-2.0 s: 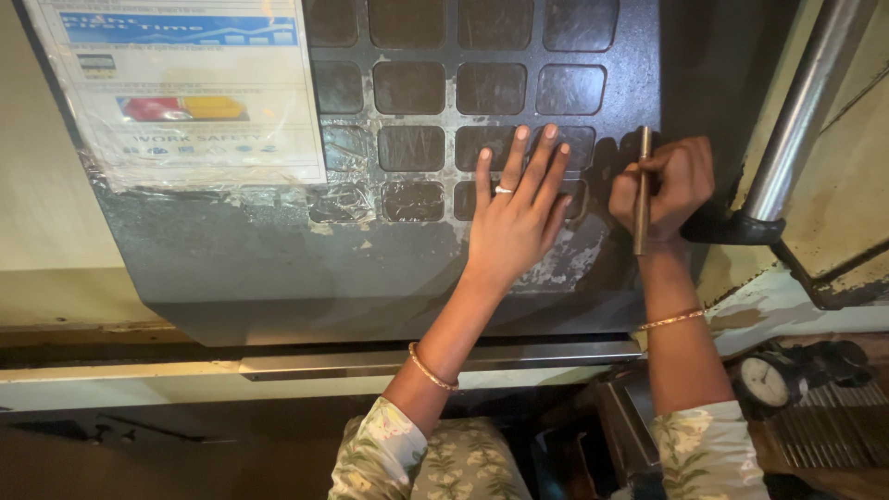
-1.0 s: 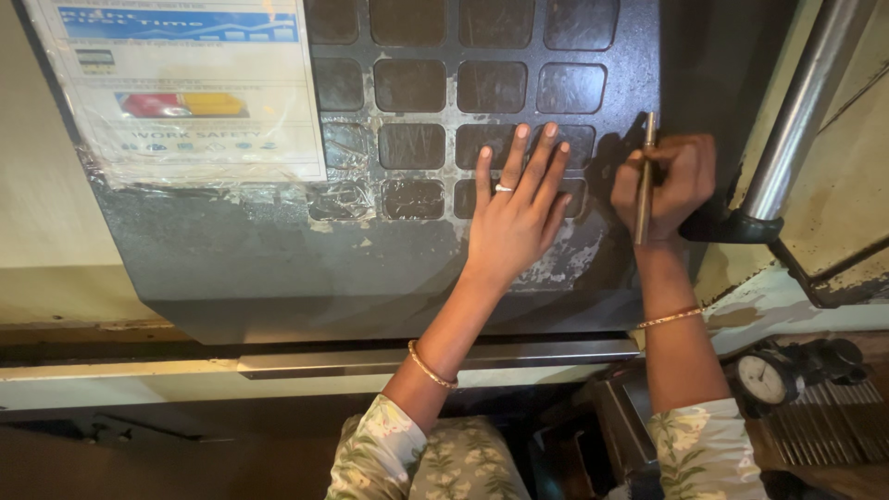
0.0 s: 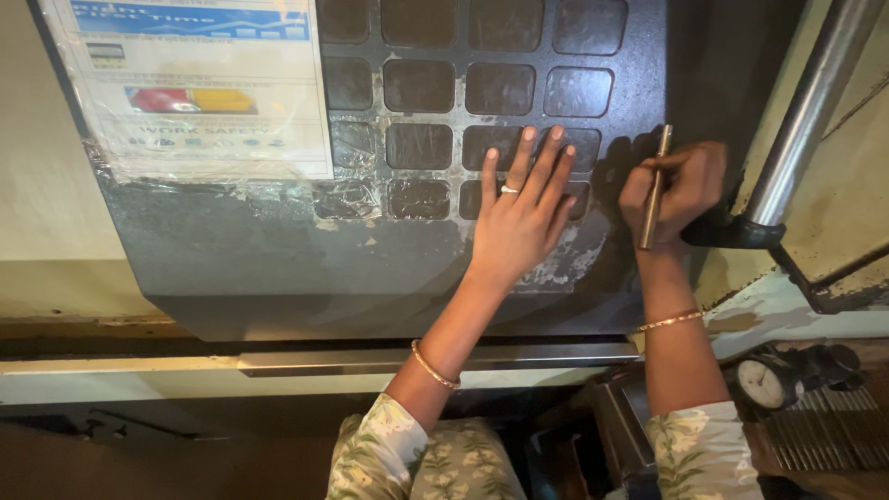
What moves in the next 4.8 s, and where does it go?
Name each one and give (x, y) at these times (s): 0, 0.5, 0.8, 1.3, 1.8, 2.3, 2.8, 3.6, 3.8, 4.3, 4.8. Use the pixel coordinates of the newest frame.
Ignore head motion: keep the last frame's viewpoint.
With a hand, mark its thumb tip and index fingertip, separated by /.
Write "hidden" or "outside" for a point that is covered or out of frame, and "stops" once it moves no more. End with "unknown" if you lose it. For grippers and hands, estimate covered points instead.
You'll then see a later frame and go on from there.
short steel rod: (656, 187) (658, 182) (656, 188) (659, 173) (644, 174) (628, 190) (613, 205) (610, 217) stops
left hand: (571, 197)/(568, 148) (571, 198)/(567, 148) (570, 198)/(567, 147) (570, 197)/(566, 149) (566, 200)/(564, 150) (725, 150)/(699, 89) (843, 130)/(817, 135) (831, 147)/(805, 145) (831, 148)/(805, 143) (816, 149)/(789, 147) (817, 153)/(793, 149)
right hand: (652, 165)/(664, 173) (655, 162)/(667, 169) (654, 162)/(668, 171) (653, 153)/(667, 164) (632, 150)/(651, 150) (605, 194)/(613, 169) (594, 205)/(603, 178) (594, 201)/(602, 186) (596, 204)/(604, 188) (592, 206)/(603, 192) (588, 212)/(601, 196)

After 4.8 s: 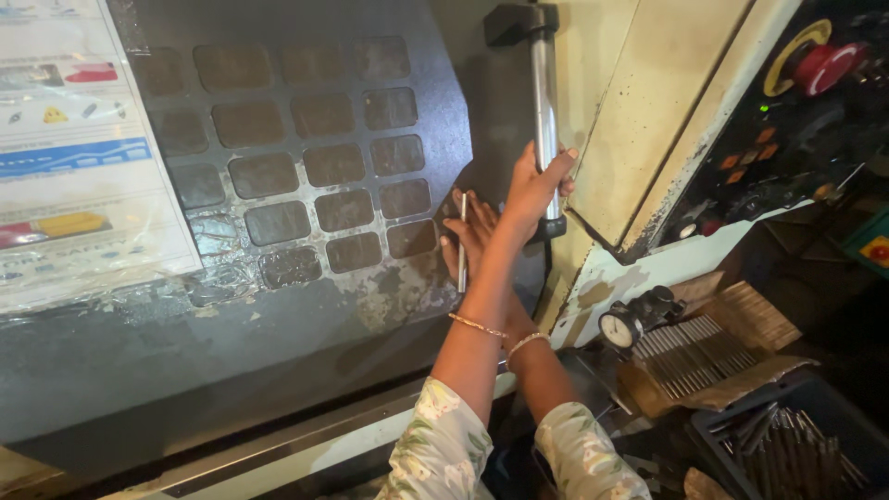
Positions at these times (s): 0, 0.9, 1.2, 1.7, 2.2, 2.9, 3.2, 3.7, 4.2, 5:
grey sliding machine door with window grid and steel handle: (276, 222) (236, 229) (153, 233) (30, 262) (27, 257) (27, 255) (29, 256) (33, 254) (24, 246) (33, 250)
short steel rod: (463, 242) (511, 357) (525, 389) (504, 280) (421, 230) (421, 193) (414, 192) (400, 179) (399, 186) (420, 183)
short steel rod: hidden hidden hidden (428, 185) (428, 185) (422, 176) (421, 177) (435, 184) (450, 192) (480, 209)
left hand: (574, 154)/(564, 153) (528, 162)/(518, 162) (463, 171)/(451, 169) (373, 188)/(347, 189) (392, 191)/(354, 170) (396, 183)/(360, 168) (397, 184)/(360, 167) (398, 183)/(363, 166) (388, 181)/(350, 164) (390, 183)/(355, 167)
right hand: (445, 237)/(449, 223) (454, 334)/(447, 305) (466, 390)/(454, 368) (446, 299)/(437, 295) (386, 240)/(383, 213) (414, 184)/(403, 187) (403, 180)/(391, 183) (377, 185)/(367, 182) (374, 212)/(377, 192) (387, 234)/(396, 187)

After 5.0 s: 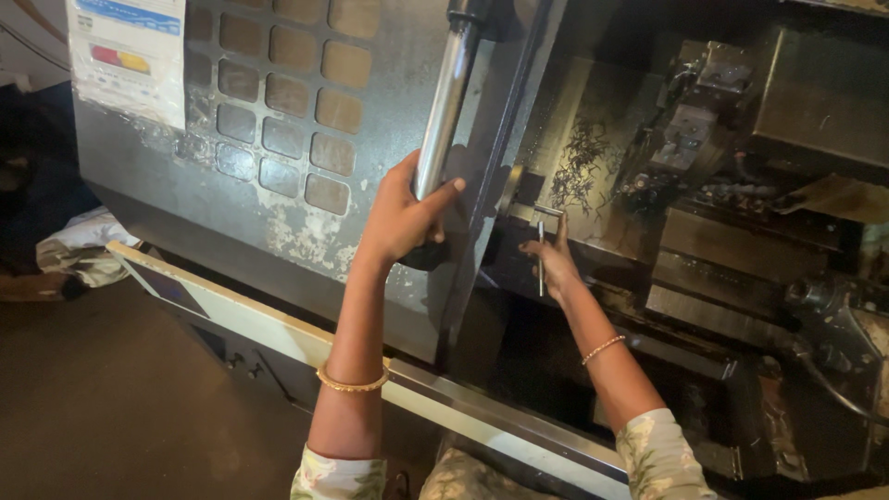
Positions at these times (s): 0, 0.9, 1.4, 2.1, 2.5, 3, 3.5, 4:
grey sliding machine door with window grid and steel handle: (282, 137) (282, 137) (282, 137) (277, 136) (267, 131) (255, 141) (243, 174) (237, 176)
short steel rod: (547, 211) (547, 208) (546, 207) (533, 207) (527, 202) (510, 206) stops
short steel rod: (540, 258) (541, 255) (543, 252) (549, 231) (550, 227) (551, 336) outside outside
left hand: (460, 185)/(449, 159) (458, 183)/(448, 156) (452, 184)/(442, 164) (446, 180)/(435, 157) (439, 181)/(432, 156) (427, 174)/(417, 162) (408, 166)/(397, 159) (399, 161)/(387, 159)
right hand: (523, 251)/(570, 214) (525, 251)/(567, 212) (521, 253)/(567, 212) (543, 207)/(550, 209) (540, 206)/(543, 208) (547, 326)/(549, 315) outside/(659, 492) outside

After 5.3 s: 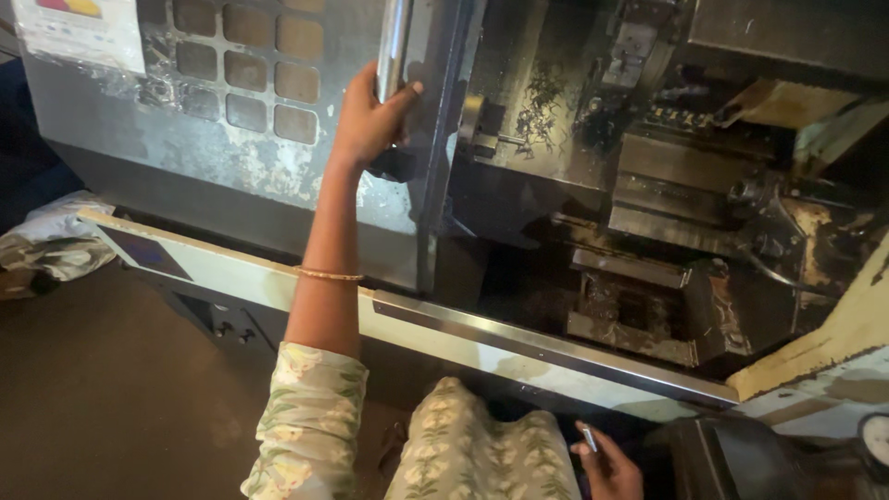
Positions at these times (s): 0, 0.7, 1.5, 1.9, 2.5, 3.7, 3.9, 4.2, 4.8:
grey sliding machine door with window grid and steel handle: (244, 112) (235, 76) (277, 85) (343, 100) (436, 127) (499, 134) (505, 140) stops
short steel rod: (589, 439) (611, 434) (719, 477) (796, 447) (869, 357) outside outside (709, 475) (683, 438)
left hand: (418, 85)/(403, 85) (408, 98)/(391, 104) (391, 92)/(376, 96) (466, 103)/(454, 100) (666, 138)/(644, 137) (786, 150)/(759, 138) (785, 152)/(760, 139) stops
right hand: (581, 448)/(583, 428) (609, 444)/(613, 425) (708, 478)/(727, 465) (790, 463)/(805, 425) (860, 365)/(870, 325) outside outside (680, 472)/(701, 459) (658, 440)/(669, 434)

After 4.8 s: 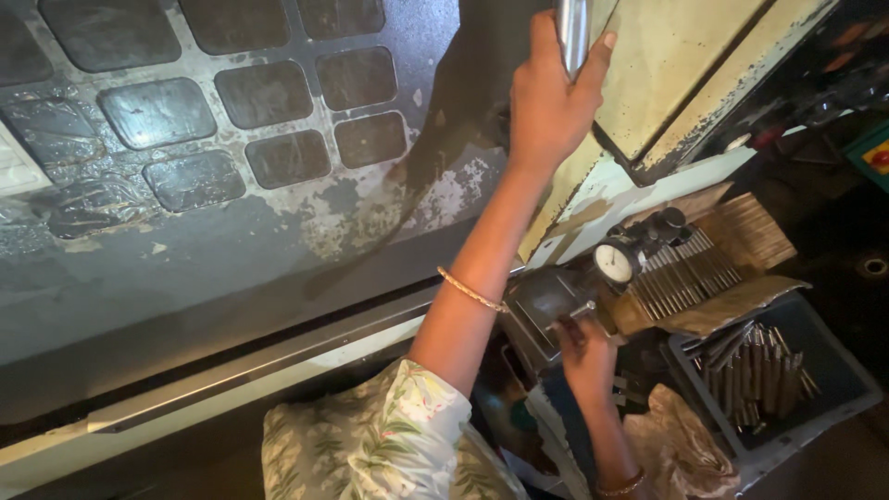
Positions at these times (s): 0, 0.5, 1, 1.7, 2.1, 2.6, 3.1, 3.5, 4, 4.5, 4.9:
short steel rod: (574, 315) (568, 306) (571, 310) (572, 304) (575, 296) (576, 293) (604, 305) (674, 374) (677, 414) (643, 385) (542, 374)
flat metal snap gauge with keyhole slot: (618, 390) (618, 390) (618, 390) (618, 390) (618, 390) (618, 390) (618, 390) (618, 390) (624, 379) (583, 382) (529, 380)
left hand: (612, 38)/(573, 27) (611, 42)/(574, 30) (609, 44)/(574, 30) (610, 43)/(575, 26) (612, 44)/(576, 27) (613, 43)/(576, 24) (616, 41)/(580, 16) (573, 227)/(572, 218) (608, 388)/(615, 361) (568, 366)/(574, 371) (514, 347)/(528, 364)
right hand: (559, 328)/(563, 318) (554, 326)/(558, 311) (552, 329)/(560, 317) (557, 324)/(562, 310) (558, 314)/(563, 305) (559, 308)/(564, 300) (590, 315)/(597, 313) (667, 392)/(661, 382) (667, 417)/(659, 409) (648, 403)/(645, 390) (559, 387)/(556, 376)

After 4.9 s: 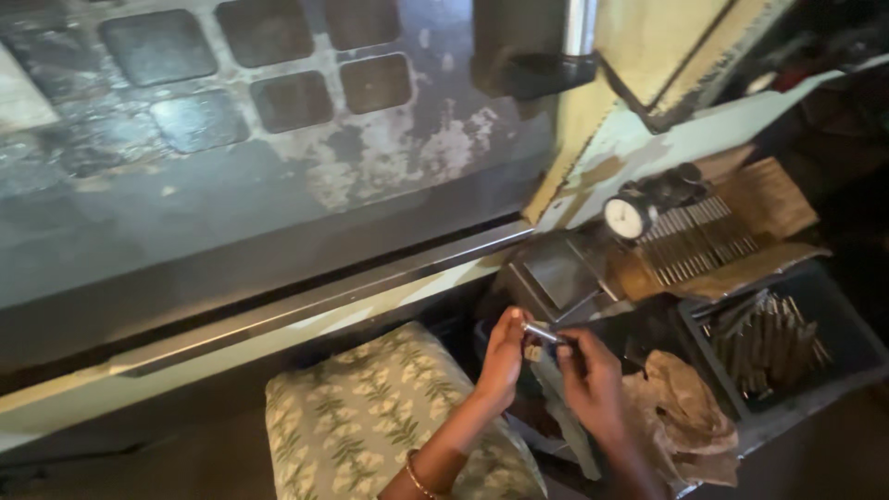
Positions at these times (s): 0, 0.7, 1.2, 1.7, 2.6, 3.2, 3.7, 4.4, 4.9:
short steel rod: (545, 335) (525, 344) (531, 354) (632, 336) (600, 343) (530, 347) (518, 355) (534, 367) (682, 338)
flat metal snap gauge with keyhole slot: (532, 342) (530, 343) (539, 353) (570, 363) (588, 354) (600, 348) stops
small metal snap gauge: hidden hidden hidden hidden hidden (517, 343) (516, 351) (538, 366) (575, 361)
left hand: (518, 310)/(532, 327) (516, 311)/(531, 327) (529, 318)/(539, 338) (563, 339)/(562, 345) (579, 360)/(578, 337) (497, 316)/(515, 337) (502, 322)/(512, 343) (532, 333)/(538, 350) (568, 343)/(573, 355)
right hand: (562, 347)/(559, 337) (553, 360)/(550, 349) (539, 368)/(543, 375) (621, 340)/(625, 353) (592, 358)/(602, 349) (546, 363)/(548, 350) (537, 364)/(534, 357) (524, 383)/(530, 379) (660, 338)/(655, 344)

